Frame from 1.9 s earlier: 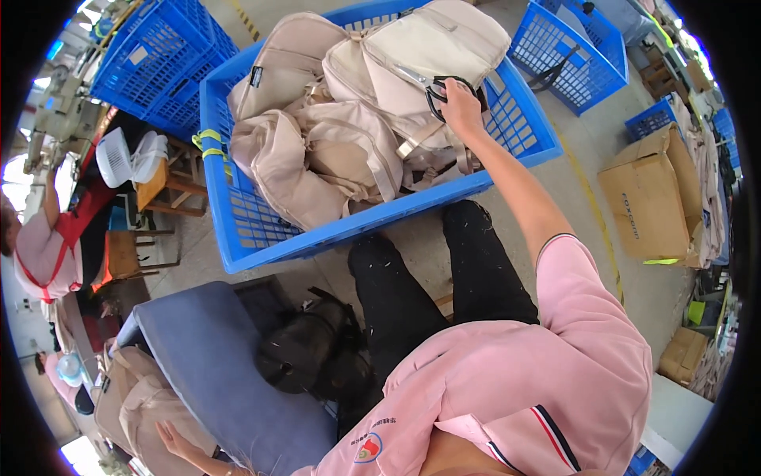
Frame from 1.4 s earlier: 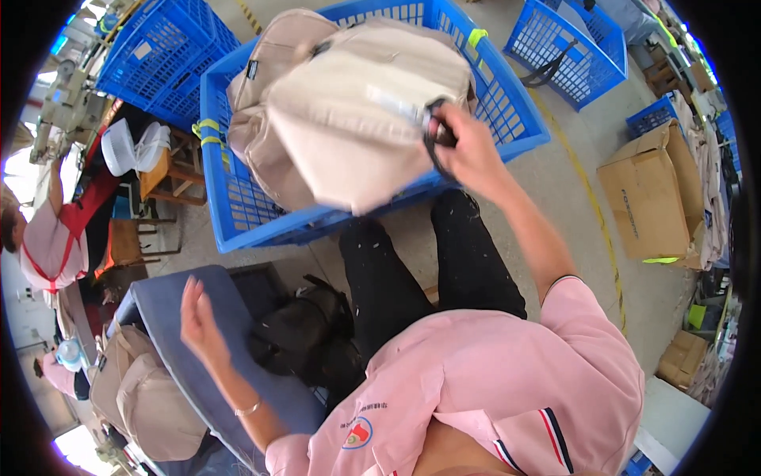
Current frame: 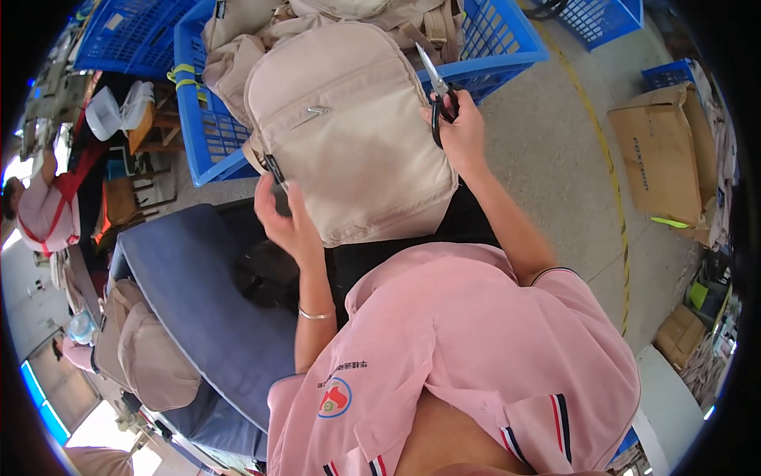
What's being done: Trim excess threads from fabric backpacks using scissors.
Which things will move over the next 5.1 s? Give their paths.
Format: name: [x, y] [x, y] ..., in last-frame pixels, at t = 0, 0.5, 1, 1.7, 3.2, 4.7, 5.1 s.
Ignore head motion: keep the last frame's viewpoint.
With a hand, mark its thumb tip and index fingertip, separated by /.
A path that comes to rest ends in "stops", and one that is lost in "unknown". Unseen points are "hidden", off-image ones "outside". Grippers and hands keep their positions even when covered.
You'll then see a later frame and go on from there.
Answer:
black-handled scissors: [440, 93] [457, 107] [461, 152] [438, 142] [458, 124] [413, 134] [399, 137]
beige fabric backpack: [351, 137] [361, 140] [361, 147] [357, 153] [346, 138] [320, 182] [317, 185]
left hand: [294, 186]/[271, 178] [410, 70]/[410, 62] [384, 67]/[378, 69] [388, 68]/[380, 72] [266, 175]/[261, 170] [260, 133]/[260, 133] [262, 133]/[264, 130]
right hand: [423, 111]/[439, 103] [432, 122]/[444, 113] [446, 180]/[469, 156] [425, 172]/[458, 150] [444, 144]/[455, 144] [418, 169]/[435, 122] [404, 173]/[426, 136]

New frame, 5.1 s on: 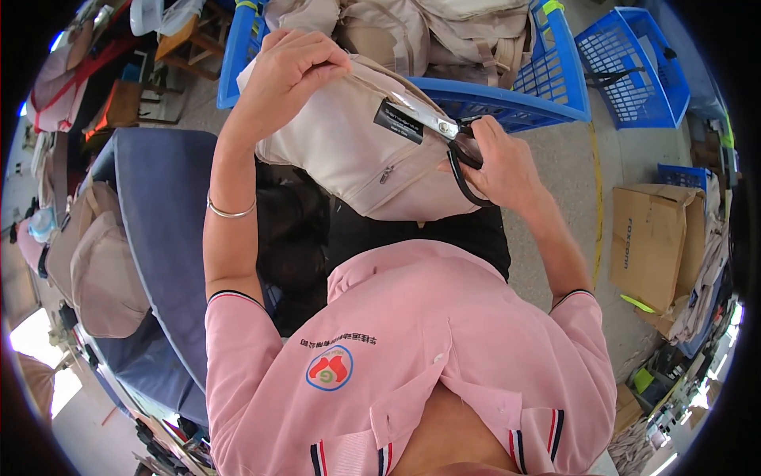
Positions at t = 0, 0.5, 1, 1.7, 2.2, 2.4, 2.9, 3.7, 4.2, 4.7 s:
black-handled scissors: [451, 132] [454, 132] [483, 113] [512, 143] [502, 157] [507, 168] [552, 128] [420, 218] [449, 207] [472, 154]
beige fabric backpack: [363, 143] [373, 144] [368, 128] [397, 120] [410, 115] [392, 103] [381, 116] [368, 123] [370, 124] [116, 188]
left hand: [337, 70]/[338, 68] [345, 70]/[345, 71] [311, 43]/[307, 32] [316, 185]/[325, 178] [321, 154]/[321, 148] [322, 130]/[318, 126] [322, 119]/[322, 109] [346, 168]/[355, 164] [335, 167]/[329, 126] [60, 268]/[57, 261]
right hand: [444, 166]/[475, 141] [445, 164]/[481, 138] [464, 136]/[487, 141] [493, 137]/[494, 147] [490, 165]/[485, 163] [493, 162]/[491, 171] [496, 117]/[528, 103] [435, 179]/[440, 182] [449, 174]/[457, 181] [462, 151]/[471, 127]

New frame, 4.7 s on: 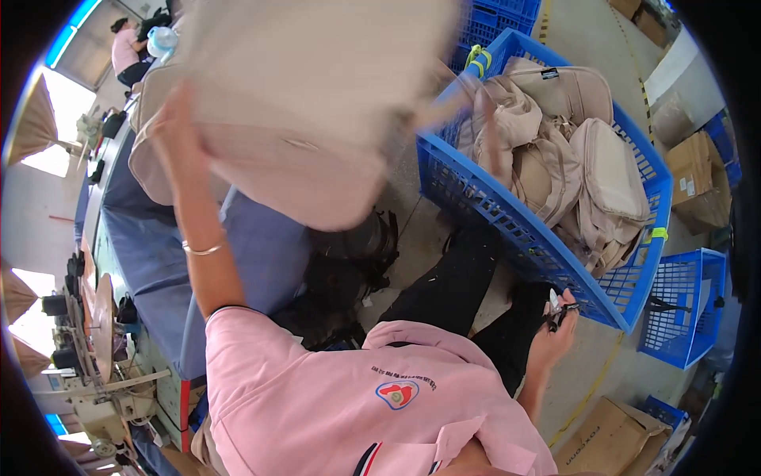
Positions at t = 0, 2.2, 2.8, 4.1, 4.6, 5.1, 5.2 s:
black-handled scissors: [555, 312] [555, 321] [575, 336] [577, 349] [582, 320] [601, 321] [596, 320]
beige fabric backpack: [309, 101] [233, 142] stops
beige fabric backpack: [502, 119] [526, 111] [532, 257] [559, 296] [561, 286] [557, 295] [553, 292]
left hand: [187, 92]/[185, 83] [504, 82]/[492, 75] [465, 307]/[497, 310] [608, 305]/[608, 301] [607, 276]/[605, 272] [589, 291]/[593, 289] [589, 284]/[592, 281]
right hand: [551, 306]/[568, 294] [539, 331]/[549, 331] [562, 326]/[560, 325] [565, 341]/[576, 346] [573, 319]/[587, 323] [582, 315]/[585, 316] [575, 317]/[579, 321]

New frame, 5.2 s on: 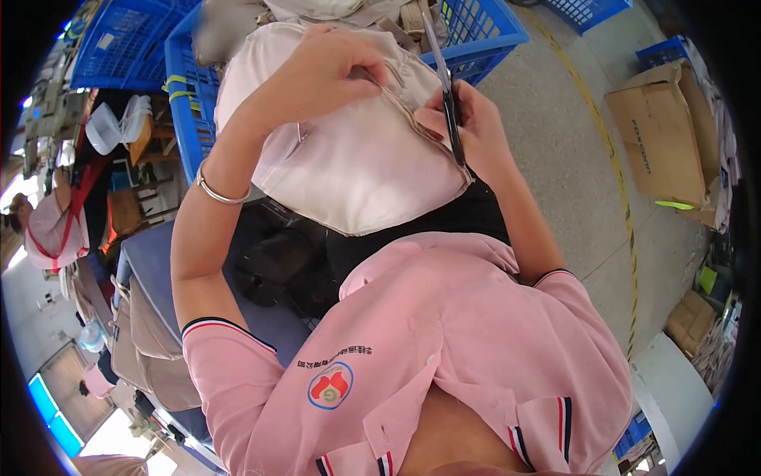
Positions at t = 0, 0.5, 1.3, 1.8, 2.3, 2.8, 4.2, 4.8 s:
black-handled scissors: [446, 89] [440, 143] [433, 131] [451, 140] [468, 147] [514, 122] [367, 140] [367, 130]
beige fabric backpack: [351, 149] [343, 145] [336, 143] [337, 127] [352, 127] [264, 138] [286, 175] [289, 171]
left hand: [369, 91]/[370, 85] [354, 86]/[354, 85] [349, 86]/[353, 83] [252, 71]/[229, 65] [302, 194]/[307, 188] [177, 191]/[175, 187] [250, 148]/[252, 147] [264, 135]/[255, 115]
right hand: [419, 120]/[437, 111] [424, 181]/[462, 146] [416, 159]/[451, 153] [443, 158]/[458, 161] [456, 161]/[462, 169] [483, 125]/[487, 131] [371, 173]/[397, 138] [371, 162]/[397, 134]

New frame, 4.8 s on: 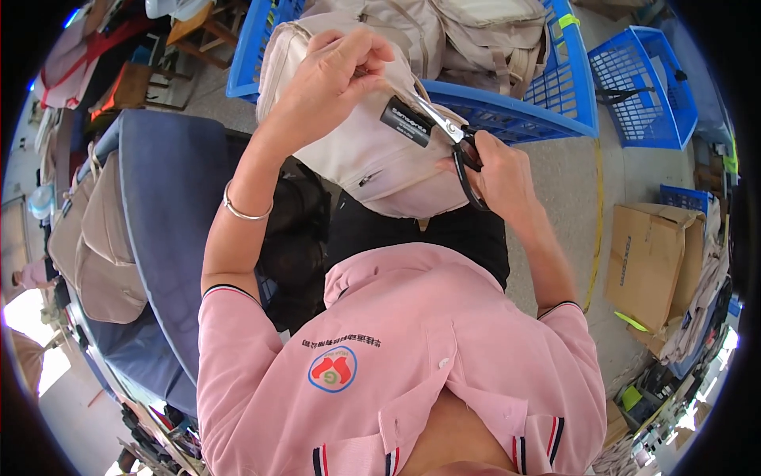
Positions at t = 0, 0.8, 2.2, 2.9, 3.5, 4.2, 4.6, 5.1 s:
black-handled scissors: [457, 136] [506, 164] [521, 74] [487, 84] [480, 116] [497, 179] stops
beige fabric backpack: [371, 129] [390, 113] [388, 112] [363, 160] [380, 175] [374, 169] [370, 170] [367, 169]
left hand: [375, 81]/[382, 58] [316, 138]/[319, 129] [305, 145]/[308, 125] [324, 143]/[323, 125] [425, 136]/[421, 128] [445, 161]/[426, 143] [442, 163]/[421, 144] [440, 168]/[421, 150]
right hand: [445, 164]/[479, 155] [486, 169]/[489, 181] [502, 81]/[522, 105] [450, 106]/[466, 100] [453, 135]/[468, 126] [476, 214]/[519, 183] [480, 211]/[522, 187] [486, 204]/[529, 180]

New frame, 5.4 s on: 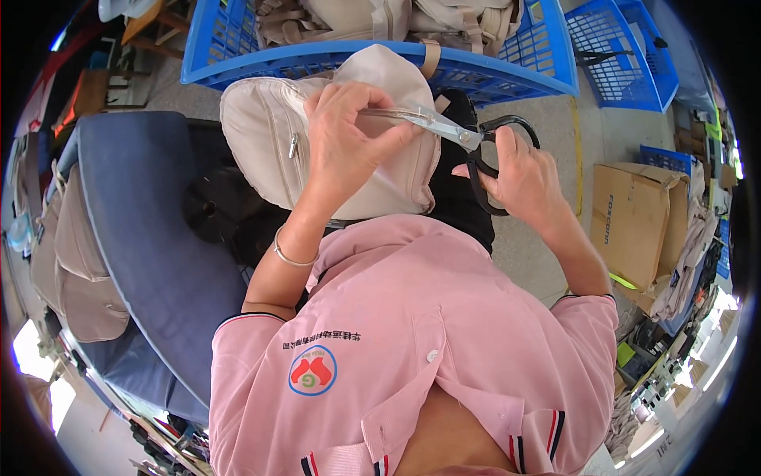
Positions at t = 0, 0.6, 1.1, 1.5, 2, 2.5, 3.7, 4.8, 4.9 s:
black-handled scissors: [471, 140] [492, 144] [471, 149] [470, 120] [449, 121] [444, 123] [444, 165] [455, 106] [430, 102]
beige fabric backpack: [331, 140] [334, 136] [332, 137] [333, 135] [348, 141] [348, 144] [340, 144] [331, 139] [330, 139]
left hand: [405, 129]/[386, 112] [407, 151]/[383, 130] [403, 151]/[385, 120] [398, 139]/[394, 120] [390, 141]/[398, 128] [391, 125]/[394, 129] [389, 125]/[395, 127] [394, 138]/[409, 102] [396, 140]/[407, 106]
right hand: [457, 174]/[502, 147] [471, 186]/[513, 155] [470, 186]/[507, 146] [444, 165]/[486, 147] [408, 150]/[423, 140] [417, 150]/[426, 147] [431, 205]/[464, 182] [424, 139]/[442, 118] [408, 139]/[423, 113]

